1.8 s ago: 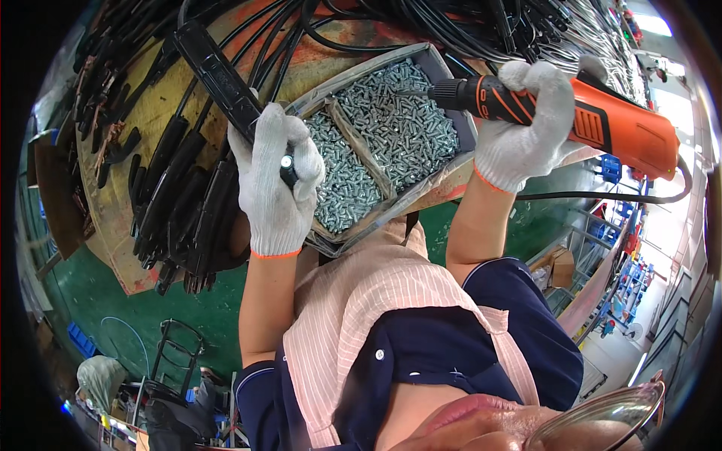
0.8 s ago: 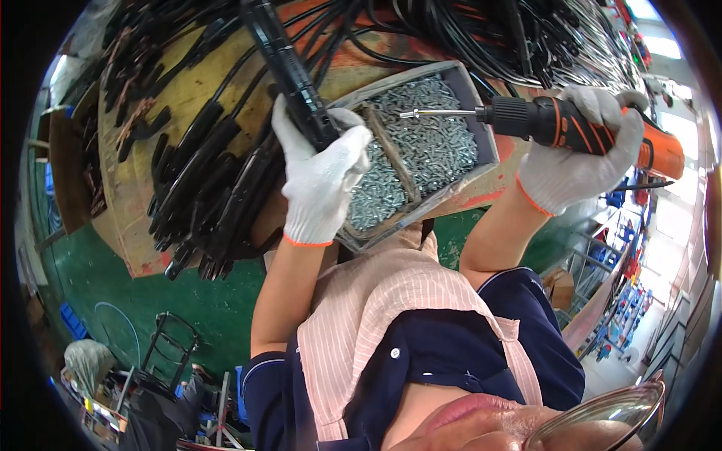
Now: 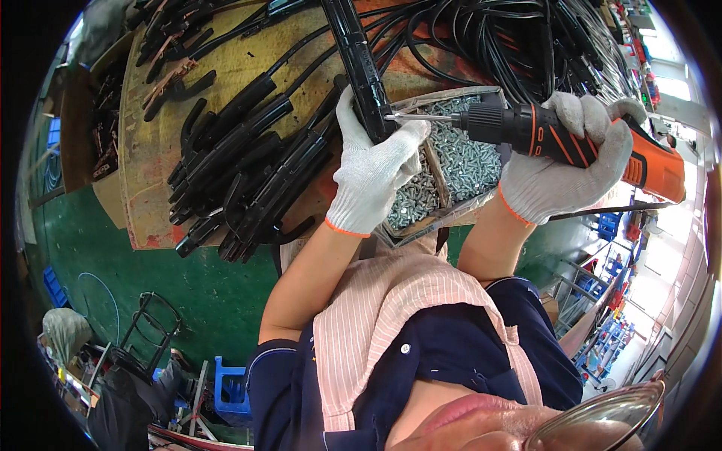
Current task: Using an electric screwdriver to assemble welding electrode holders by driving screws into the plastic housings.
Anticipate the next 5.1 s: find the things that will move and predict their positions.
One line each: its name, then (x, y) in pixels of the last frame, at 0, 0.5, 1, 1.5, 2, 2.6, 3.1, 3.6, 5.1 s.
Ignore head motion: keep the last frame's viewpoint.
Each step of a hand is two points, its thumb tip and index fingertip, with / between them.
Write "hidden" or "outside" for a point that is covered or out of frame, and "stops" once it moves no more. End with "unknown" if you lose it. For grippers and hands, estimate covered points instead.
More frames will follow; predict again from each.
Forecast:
orange and black electric screwdriver: (575, 140) (577, 149) (580, 160) (568, 119) (563, 102) (572, 140) (505, 135) (513, 135) (513, 135)
black electrode holder with cable: (361, 70) (358, 69) (361, 69) (366, 70) (364, 69) (267, 136) (244, 140) (244, 140) hidden
black electrode holder with cable: hidden hidden hidden hidden hidden (177, 100) (177, 100) (181, 79) (208, 113)
left hand: (422, 127)/(367, 91) (409, 113)/(371, 90) (413, 117)/(373, 89) (421, 125)/(369, 98) (422, 123)/(369, 97) (227, 189)/(230, 132) (198, 182)/(214, 133) (175, 55)/(174, 46) (184, 146)/(167, 114)
right hand: (622, 135)/(635, 106) (623, 146)/(620, 140) (617, 150)/(643, 132) (590, 86)/(603, 70) (558, 54)/(589, 26) (562, 123)/(577, 84) (494, 104)/(531, 70) (379, 12)/outside (296, 76)/(289, 33)

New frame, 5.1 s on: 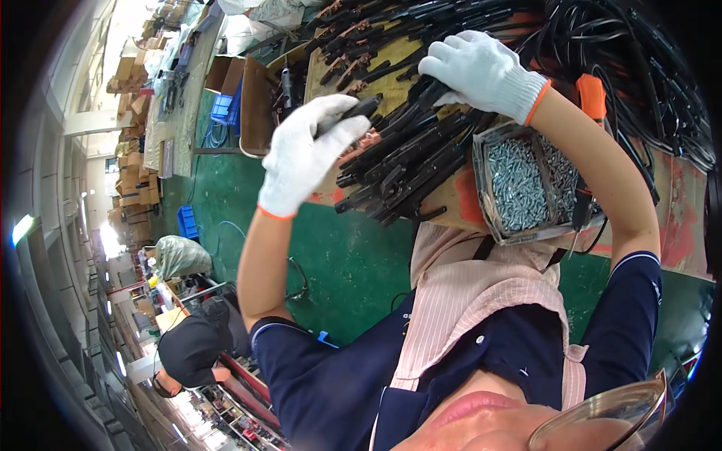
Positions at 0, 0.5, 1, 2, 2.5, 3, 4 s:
orange and black electric screwdriver: (588, 163) (588, 163) (588, 163) (588, 163) (588, 163) (588, 158) (618, 194)
black electrode holder with cable: (378, 113) (420, 152) (494, 143) (491, 130) (500, 117) (481, 108) (477, 115)
left hand: (360, 127)/(350, 107) (402, 129)/(396, 111) (460, 129)/(463, 116) (459, 96)/(455, 65) (524, 140)/(484, 88) (514, 121)/(505, 118) (515, 122)/(509, 114)
right hand: (441, 98)/(431, 67) (437, 147)/(421, 122) (495, 34)/(495, 56) (483, 11)/(486, 33) (486, 18)/(483, 17) (581, 151)/(613, 121) (636, 179)/(634, 182)

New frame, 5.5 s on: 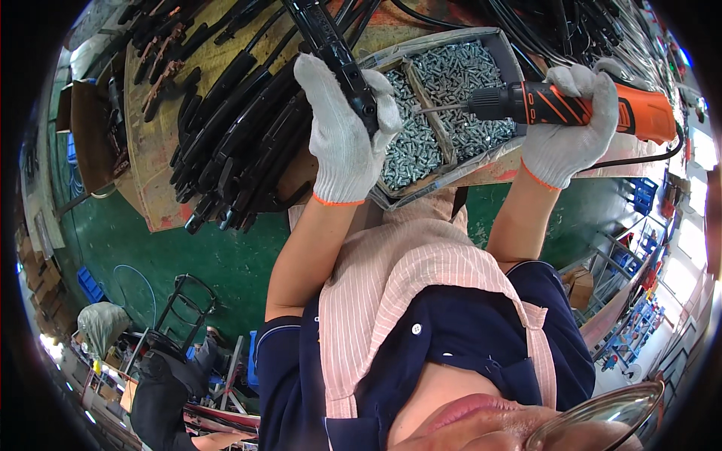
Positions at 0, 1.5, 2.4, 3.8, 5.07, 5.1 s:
orange and black electric screwdriver: (575, 106) (554, 73) (575, 138) (592, 85) (567, 45) (567, 44)
black electrode holder with cable: (333, 56) (325, 45) (341, 45) (307, 30) (331, 27) (330, 27)
left hand: (290, 66)/(387, 82) (306, 55)/(361, 65) (305, 63)/(372, 74) (384, 68)/(361, 48) (400, 72)/(356, 52) (398, 70)/(361, 54)
right hand: (606, 86)/(610, 71) (600, 55)/(591, 35) unknown

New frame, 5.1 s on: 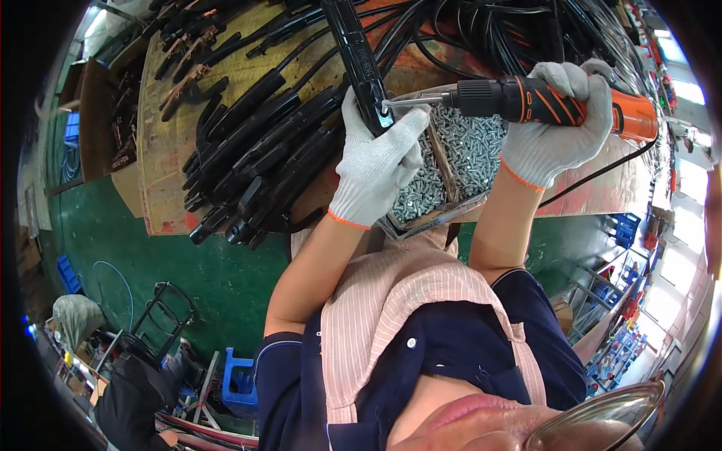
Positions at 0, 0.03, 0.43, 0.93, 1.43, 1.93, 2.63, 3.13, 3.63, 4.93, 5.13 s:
orange and black electric screwdriver: (566, 104) (566, 103) (563, 104) (582, 131) (576, 117) (623, 178) (482, 119) (477, 138) (477, 138) hidden hidden
black electrode holder with cable: (359, 62) (358, 62) (358, 63) (369, 62) (380, 68) (360, 81) (254, 145) (254, 145) hidden hidden hidden
black electrode holder with cable: hidden hidden hidden hidden hidden (164, 84) (164, 84) (182, 61) (228, 87) (475, 113) (439, 90)
left hand: (422, 117)/(380, 90) (421, 115)/(385, 93) (421, 119)/(373, 89) (422, 117)/(372, 91) (425, 120)/(379, 94) (398, 163)/(344, 112) (179, 135)/(186, 108) (189, 85)/(187, 72) (225, 113)/(206, 86) (424, 89)/(423, 41) (430, 119)/(391, 60)
right hand: (603, 88)/(603, 74) (602, 88)/(602, 74) (594, 85)/(596, 70) (597, 101)/(625, 40) (535, 58)/outside (668, 183)/(684, 165) (465, 77)/(479, 34) (347, 24)/(337, 3) (363, 36)/(326, 28) outside outside

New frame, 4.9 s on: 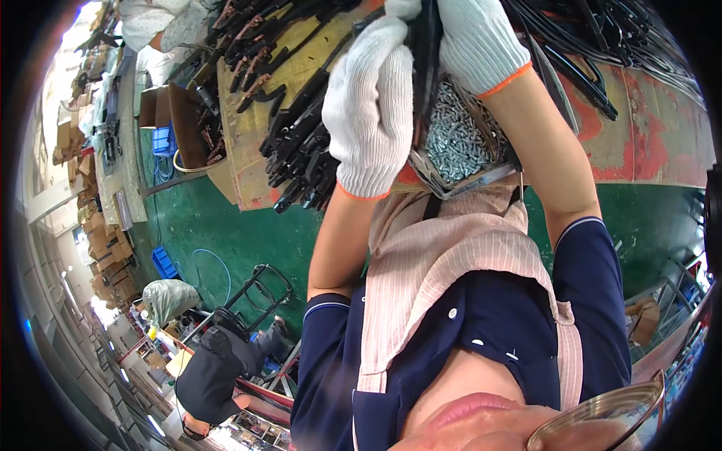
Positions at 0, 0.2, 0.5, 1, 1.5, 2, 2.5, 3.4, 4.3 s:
orange and black electric screwdriver: hidden hidden (503, 82) (575, 100) (573, 99) (591, 88) (557, 66) (531, 98) (626, 104)
black electrode holder with cable: (423, 62) (404, 55) (378, 75) (370, 79) (373, 80) (375, 82) (372, 80) (377, 72) (385, 55)
left hand: (405, 58)/(387, 23) (443, 83)/(398, 42) (418, 84)/(393, 66) (394, 77)/(405, 65) (410, 78)/(404, 64) (353, 80)/(423, 92) (347, 83)/(405, 78) (356, 78)/(422, 86) (351, 82)/(398, 61)
right hand: outside outside (492, 77)/(517, 35) (625, 84)/(603, 37) (560, 72)/(567, 47) (614, 55)/(608, 50) (575, 32)/(571, 25) (496, 61)/(494, 18) (618, 73)/(619, 75)

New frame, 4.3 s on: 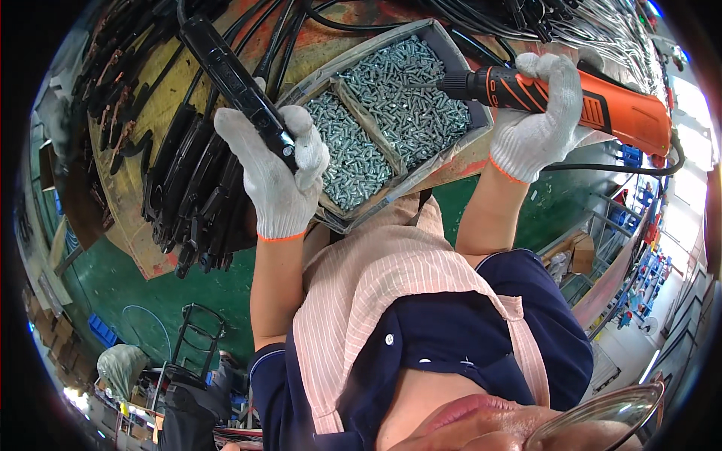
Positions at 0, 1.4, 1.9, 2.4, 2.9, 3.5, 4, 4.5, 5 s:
orange and black electric screwdriver: (561, 98) (575, 142) (589, 116) (502, 19) (508, 36) (497, 54) (495, 21) (422, 54) (423, 79)
black electrode holder with cable: (239, 90) (236, 92) (235, 80) (251, 68) (253, 65) (276, 62) (259, 63) (206, 188) (205, 184)
black electrode holder with cable: hidden hidden hidden hidden hidden hidden hidden (119, 181) (146, 146)
left hand: (211, 123)/(268, 77) (209, 120)/(259, 78) (310, 105)/(274, 81) (318, 105)/(280, 84) (318, 99)/(283, 84) (327, 106)/(290, 85) (321, 111)/(282, 90) (202, 237)/(181, 194) (144, 161)/(147, 141)
right hand: (559, 67)/(558, 68) (586, 126)/(581, 116) (627, 98)/(624, 89) outside outside (288, 17)/outside unknown

